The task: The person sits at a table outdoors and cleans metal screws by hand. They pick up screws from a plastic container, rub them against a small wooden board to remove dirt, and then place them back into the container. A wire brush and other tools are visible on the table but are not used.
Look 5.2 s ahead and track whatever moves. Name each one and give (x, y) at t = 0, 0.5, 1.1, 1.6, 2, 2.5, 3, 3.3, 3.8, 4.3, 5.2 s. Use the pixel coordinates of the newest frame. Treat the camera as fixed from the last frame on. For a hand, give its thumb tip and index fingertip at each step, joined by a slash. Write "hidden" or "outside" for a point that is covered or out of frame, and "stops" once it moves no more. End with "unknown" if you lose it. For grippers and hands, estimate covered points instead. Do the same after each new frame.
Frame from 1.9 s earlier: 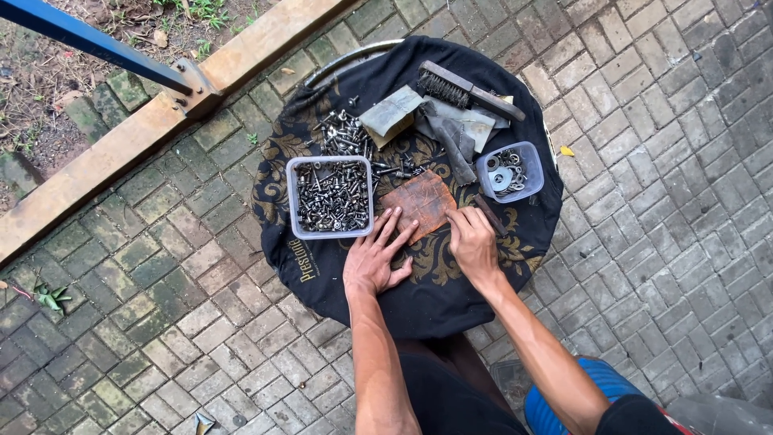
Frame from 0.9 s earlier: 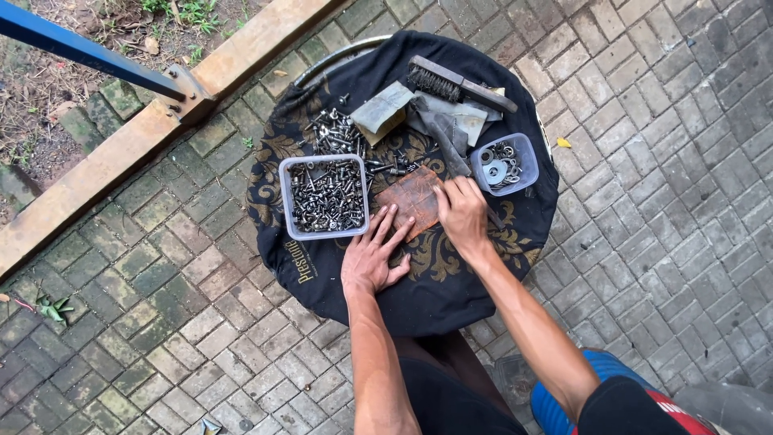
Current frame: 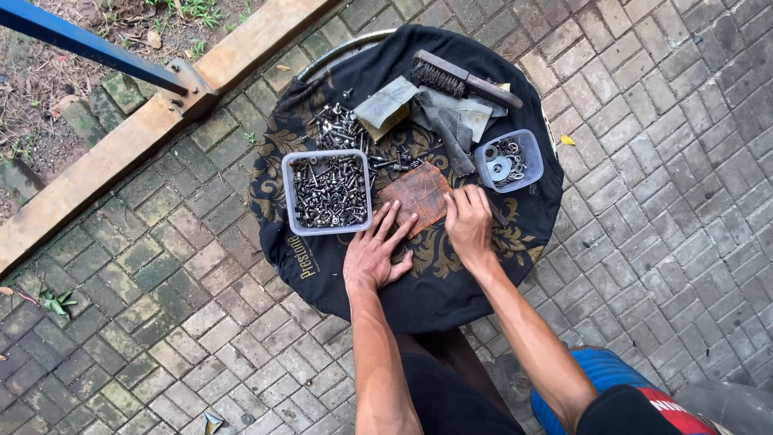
small metal screw: (448, 195) (453, 201) (451, 203) (449, 204) (437, 174) (435, 174) (454, 201) (457, 202) (445, 206) (455, 204) (452, 205)
right hand: (448, 195)/(449, 203) (453, 203)/(450, 203) (452, 203)/(453, 209) (452, 204)/(452, 210) (436, 173)/(436, 176) (437, 171)/(437, 176) (457, 198)/(452, 197) (458, 200)/(448, 199) (452, 204)/(442, 198) (456, 207)/(452, 202) (453, 207)/(456, 206)

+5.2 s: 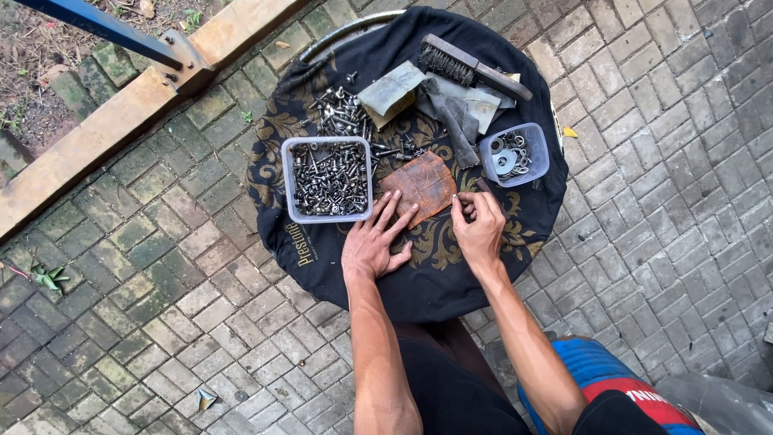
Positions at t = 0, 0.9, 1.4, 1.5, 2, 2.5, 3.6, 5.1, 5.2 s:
small metal screw: (457, 197) (436, 164) (435, 166) (433, 161) (434, 163) (439, 176) (442, 184) (442, 188) (431, 176)
right hand: (457, 200)/(460, 198) (437, 166)/(437, 167) (436, 172)/(437, 173) (435, 165)/(434, 166) (435, 167)/(434, 167) (440, 182)/(439, 182) (446, 188)/(441, 187) (442, 185)/(445, 187) (429, 174)/(438, 177)

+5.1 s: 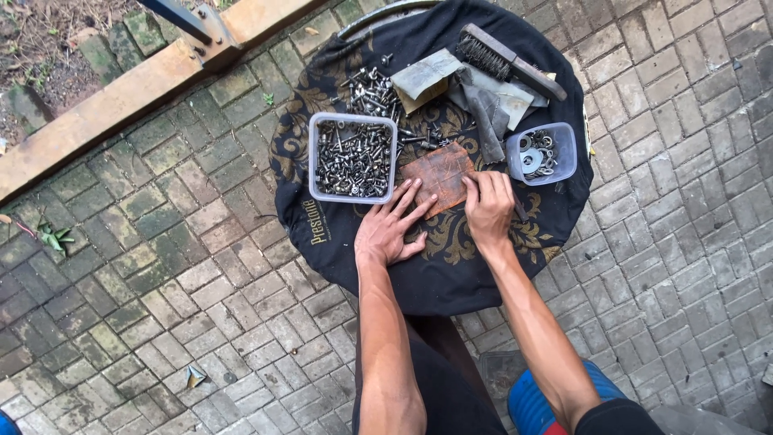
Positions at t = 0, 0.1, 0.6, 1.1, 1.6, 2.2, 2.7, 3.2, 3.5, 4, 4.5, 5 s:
small metal screw: (465, 180) (455, 166) (465, 185) (463, 184) (446, 160) (442, 141) (432, 158) (469, 95) (456, 93) (418, 94) hidden hidden
left hand: (425, 237)/(437, 198) (425, 237)/(436, 199) (425, 237)/(436, 198) (424, 236)/(435, 197) (424, 236)/(434, 198) (424, 236)/(433, 198) (423, 236)/(428, 202) (424, 236)/(434, 197) (424, 235)/(434, 197) (424, 236)/(431, 199) (421, 246)/(412, 224) (426, 241)/(412, 225)
right hand: (465, 177)/(469, 180) (453, 165)/(462, 169) (462, 184)/(474, 192) (462, 182)/(471, 190) (443, 156)/(454, 164) (440, 139)/(452, 146) (437, 156)/(429, 149) (466, 98)/(469, 94) (457, 100)/(454, 95) (421, 97)/(425, 86) (351, 177)/(354, 154) (337, 188)/(342, 174)

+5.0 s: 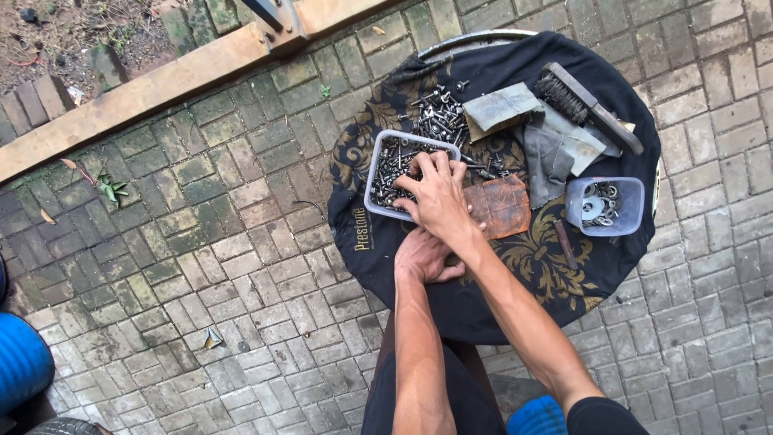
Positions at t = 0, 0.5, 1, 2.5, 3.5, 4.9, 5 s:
left hand: (466, 263)/(453, 244) (467, 263)/(465, 239) (466, 262)/(455, 244) (466, 260)/(467, 237) (464, 260)/(464, 239) (462, 262)/(474, 233) (461, 262)/(473, 233)
right hand: (394, 202)/(401, 189) (424, 160)/(420, 155) (403, 192)/(403, 195) (396, 187)/(399, 183) (408, 210)/(410, 201) (436, 159)/(429, 165) (434, 160)/(430, 166)

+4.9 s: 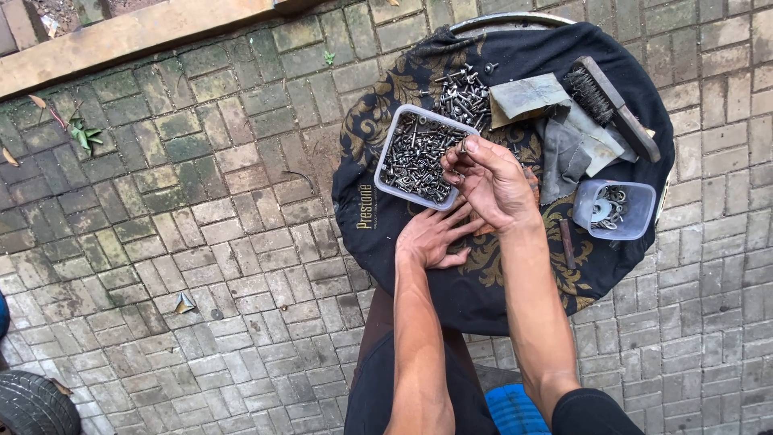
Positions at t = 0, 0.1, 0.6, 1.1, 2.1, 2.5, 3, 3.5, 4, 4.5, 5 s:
small metal screw: hidden hidden hidden hidden hidden hidden (404, 171) (472, 145) (525, 211) (525, 213) (521, 220)
left hand: (468, 252)/(483, 225) (466, 252)/(482, 225) (469, 252)/(479, 227) (472, 254)/(477, 231) (471, 253)/(471, 232) (471, 251)/(475, 229) (471, 252)/(482, 228) (470, 253)/(489, 223) (473, 252)/(496, 220) stops
right hand: (468, 143)/(459, 149) (465, 144)/(459, 150) (437, 164)/(436, 155) (416, 162)/(420, 155) (407, 188)/(403, 178) (408, 183)/(401, 185) (408, 176)/(411, 176) (472, 146)/(480, 139) (524, 213)/(528, 209) (524, 216)/(529, 211) (519, 221)/(523, 221)

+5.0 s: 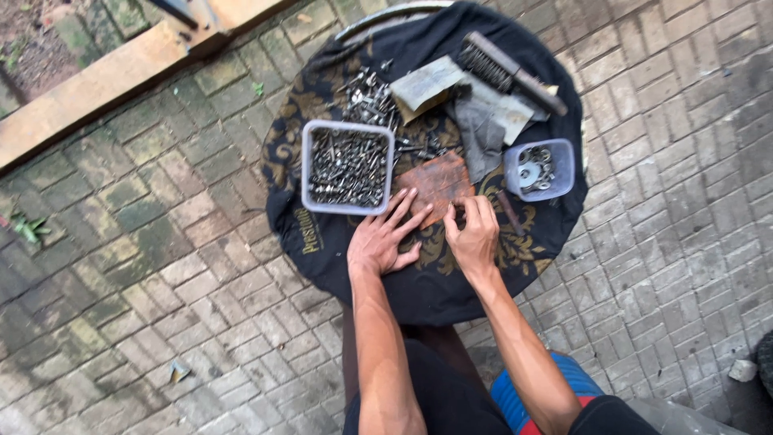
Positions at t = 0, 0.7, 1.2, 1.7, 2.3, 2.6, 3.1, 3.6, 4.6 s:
small metal screw: (453, 204) (431, 220) (436, 213) (449, 189) (458, 196) (459, 195) (469, 193) (452, 196) (427, 168)
right hand: (452, 206)/(455, 205) (429, 222)/(431, 217) (433, 216)/(436, 214) (444, 195)/(447, 194) (458, 201)/(459, 201) (456, 201)/(462, 202) (469, 198)/(471, 198) (452, 199)/(450, 200) (426, 173)/(428, 172)

